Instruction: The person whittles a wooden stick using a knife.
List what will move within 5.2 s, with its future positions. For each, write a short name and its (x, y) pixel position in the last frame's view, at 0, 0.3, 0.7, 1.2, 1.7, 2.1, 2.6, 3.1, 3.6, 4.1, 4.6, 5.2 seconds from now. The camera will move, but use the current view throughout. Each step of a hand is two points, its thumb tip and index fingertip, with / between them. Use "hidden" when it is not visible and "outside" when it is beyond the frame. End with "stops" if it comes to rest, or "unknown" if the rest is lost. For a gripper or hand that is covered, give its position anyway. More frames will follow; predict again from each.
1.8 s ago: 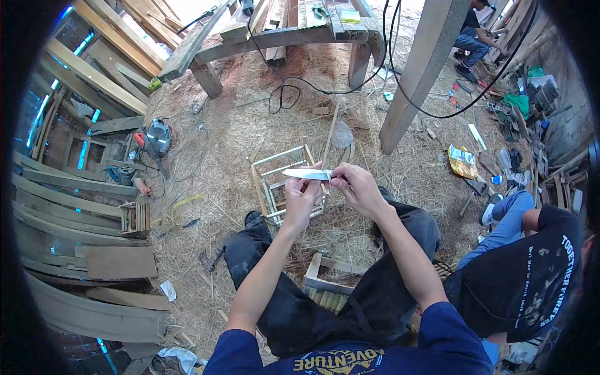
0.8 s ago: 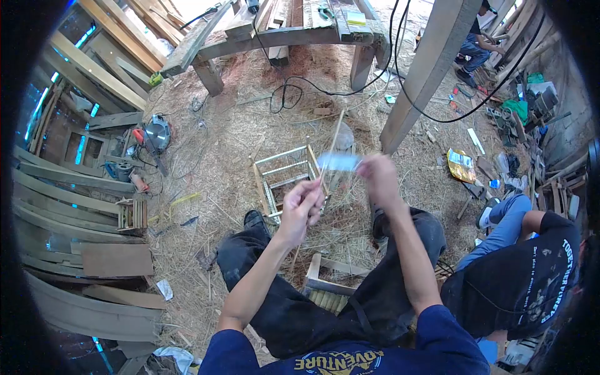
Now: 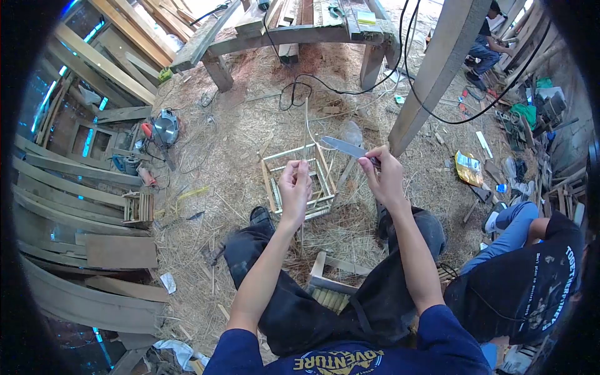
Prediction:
knife with steel blade and dark handle: (351, 149) (337, 169) (333, 169) (358, 153) (358, 150) (342, 162) (348, 158) (319, 187) (329, 181) (355, 149) (314, 184) (323, 189)
long thin wooden stick: (306, 164) (313, 162) (330, 176) (328, 191) (324, 188) (329, 193) (323, 190) (327, 182) (328, 185) (319, 192) (323, 188) (330, 187)
left hand: (304, 162)/(308, 169) (314, 161)/(319, 168) (332, 172)/(337, 179) (333, 188)/(336, 194) (326, 189)/(327, 199) (331, 190)/(332, 202) (325, 184)/(328, 195) (326, 186)/(332, 191) (328, 188)/(330, 190) (319, 191)/(328, 193) (323, 189)/(328, 180) (329, 193)/(333, 178)
right hand: (361, 159)/(370, 157) (347, 175)/(359, 171) (344, 177)/(355, 169) (367, 163)/(374, 159) (366, 159)/(378, 160) (353, 170)/(367, 170) (356, 167)/(368, 166) (330, 194)/(343, 188) (340, 187)/(353, 180) (361, 159)/(374, 160) (324, 191)/(338, 184) (333, 195)/(347, 186)

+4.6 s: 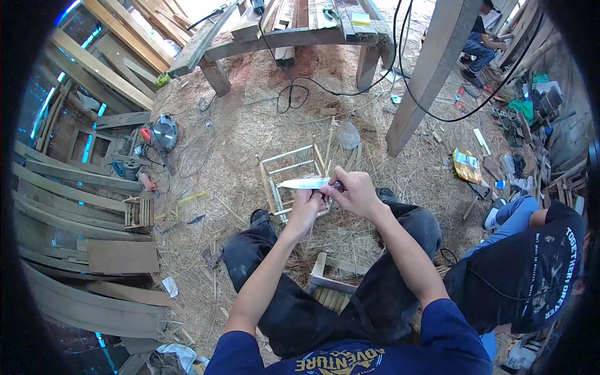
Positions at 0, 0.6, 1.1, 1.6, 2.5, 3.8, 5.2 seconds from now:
knife with steel blade and dark handle: (312, 184) (321, 188) (325, 187) (341, 165) (323, 179) (330, 177) (362, 152)
long thin wooden stick: (321, 187) (328, 187) (329, 191) (323, 193) (311, 219) (314, 222) (309, 234)
left hand: (321, 189)/(326, 180) (328, 193)/(331, 178) (329, 189)/(336, 181) (327, 190)/(335, 192) (323, 185)/(330, 187) (325, 189)/(329, 177) (322, 201)/(326, 189)
right hand: (322, 191)/(335, 184) (331, 194)/(345, 185) (335, 193)/(348, 184) (352, 169)/(366, 164) (332, 185)/(346, 179) (339, 182)/(354, 176) (368, 160)/(384, 161)

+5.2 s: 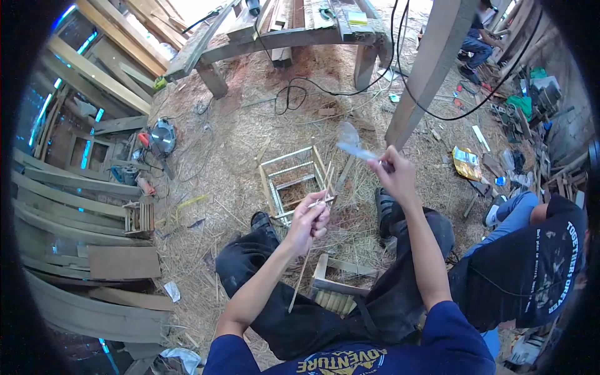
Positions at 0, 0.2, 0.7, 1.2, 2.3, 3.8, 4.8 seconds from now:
knife with steel blade and dark handle: (362, 154) (346, 170) (326, 192) (333, 178) (329, 183) (351, 149) (334, 164)
long thin wooden stick: (310, 237) (310, 239) (318, 234) (314, 236) (318, 228) (332, 226) (283, 134)
left hand: (322, 204)/(326, 192) (320, 195)/(324, 189) (328, 194)/(330, 192) (325, 190)/(327, 189) (326, 190)/(328, 174) (346, 197)/(346, 180) (309, 176)/(306, 167)
right hand: (369, 162)/(384, 162) (351, 176)/(367, 173) (333, 199)/(349, 188) (341, 184)/(358, 175) (336, 190)/(352, 182) (347, 165)/(351, 167) (330, 180)/(330, 186)

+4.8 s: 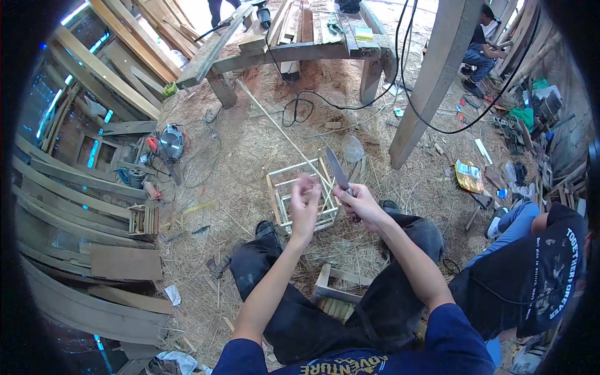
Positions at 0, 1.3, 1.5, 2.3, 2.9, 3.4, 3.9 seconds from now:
knife with steel blade and dark handle: (339, 174) (330, 200) (334, 201) (341, 183) (332, 191) (336, 183) (337, 186)
long thin wooden stick: (292, 144) (351, 131) (353, 136) (338, 156) (339, 158) (339, 155) (332, 157)
left hand: (316, 185)/(313, 177) (334, 203)/(338, 198) (334, 204)/(339, 204) (328, 204)/(336, 202) (327, 197)/(333, 200) (325, 204)/(334, 198) (326, 200)/(331, 194)
right hand: (336, 189)/(335, 195) (336, 206)/(342, 190) (339, 209)/(345, 191) (346, 191)/(355, 178) (340, 199)/(346, 184) stops

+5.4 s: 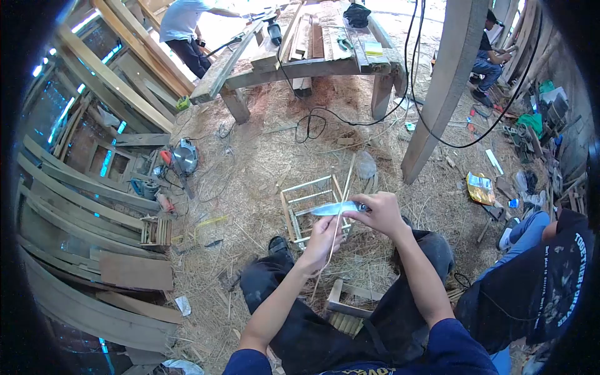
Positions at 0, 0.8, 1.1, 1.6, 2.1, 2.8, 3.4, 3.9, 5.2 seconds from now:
knife with steel blade and dark handle: (338, 208) (343, 202) (343, 204) (335, 214) (345, 206) (357, 193) (344, 219) (362, 207) (340, 217)
long thin wooden stick: (335, 231) (322, 255) (319, 262) (323, 268) (309, 283) (325, 250) (338, 257) (325, 260) (330, 257)
left hand: (338, 217)/(345, 220) (327, 208)/(335, 214) (331, 214)/(335, 207) (336, 223)/(343, 223) (326, 240)/(337, 235) (326, 209)/(336, 200) (347, 221)/(349, 223) (334, 219)/(341, 220) (345, 221)/(344, 203)
right hand: (347, 216)/(354, 201) (347, 210)/(359, 199) (348, 212)/(357, 204) (343, 222)/(352, 207) (387, 185)/(395, 185) (361, 201)/(371, 198) (352, 226)/(358, 212) (369, 213)/(376, 202) (349, 226)/(355, 210)

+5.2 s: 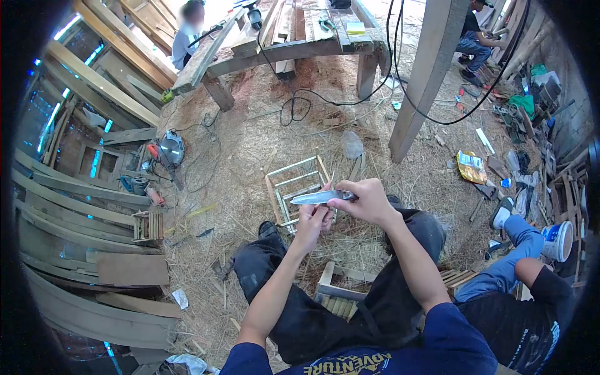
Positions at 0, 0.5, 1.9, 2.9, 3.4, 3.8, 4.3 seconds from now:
knife with steel blade and dark handle: (322, 197) (336, 177) (361, 177) (351, 184) (348, 187) (317, 204) (322, 212)
long thin wooden stick: (315, 239) (327, 229) (353, 168) (353, 141) (349, 141) (332, 147) (351, 141)
left hand: (327, 201)/(327, 183) (337, 202)/(342, 201) (331, 206)/(338, 209) (335, 203)/(342, 203) (335, 204)/(339, 211) (321, 203)/(326, 202) (324, 212)/(329, 209)
right hand: (331, 205)/(337, 189) (341, 187)/(344, 179) (347, 176)/(350, 176) (338, 184)/(344, 182) (335, 188)/(341, 184) (327, 209)/(334, 201) (329, 219)/(333, 204)

